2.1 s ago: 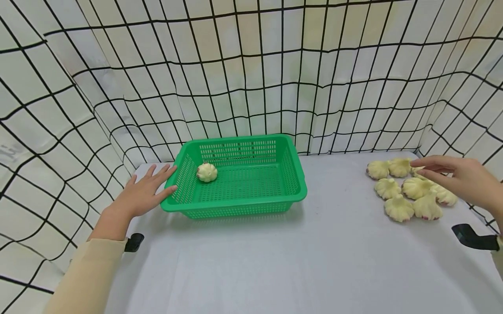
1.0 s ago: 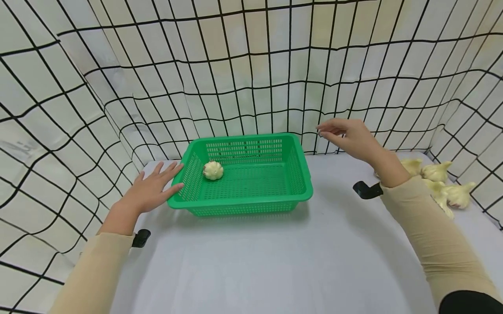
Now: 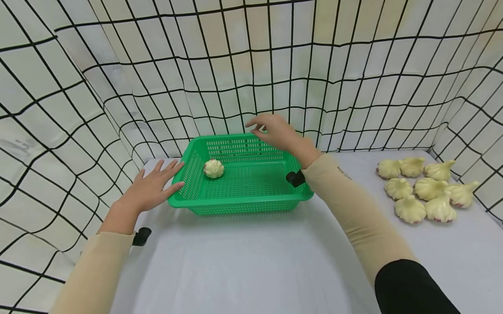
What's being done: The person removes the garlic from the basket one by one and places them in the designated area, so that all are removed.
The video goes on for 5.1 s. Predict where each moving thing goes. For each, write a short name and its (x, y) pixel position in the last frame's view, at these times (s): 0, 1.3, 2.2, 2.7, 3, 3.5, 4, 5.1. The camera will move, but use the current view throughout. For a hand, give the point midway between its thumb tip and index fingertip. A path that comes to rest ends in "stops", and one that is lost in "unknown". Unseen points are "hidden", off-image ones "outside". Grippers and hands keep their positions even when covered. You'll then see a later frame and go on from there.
pale garlic bulb: (214, 168) (211, 170) (223, 176) (226, 177) (225, 176) (230, 172) (234, 170) (243, 161)
right hand: (240, 130) (194, 167) (206, 175) (212, 177) (212, 177) (217, 173) (222, 172) (232, 166)

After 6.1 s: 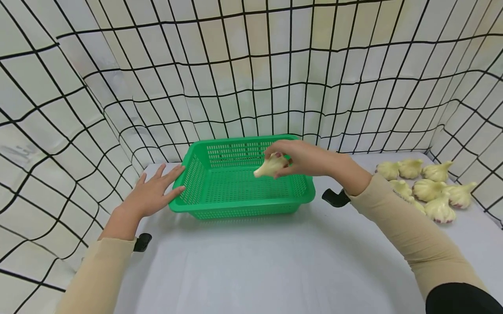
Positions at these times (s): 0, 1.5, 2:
pale garlic bulb: (272, 166) (345, 181) (373, 180)
right hand: (261, 170) (332, 184) (356, 182)

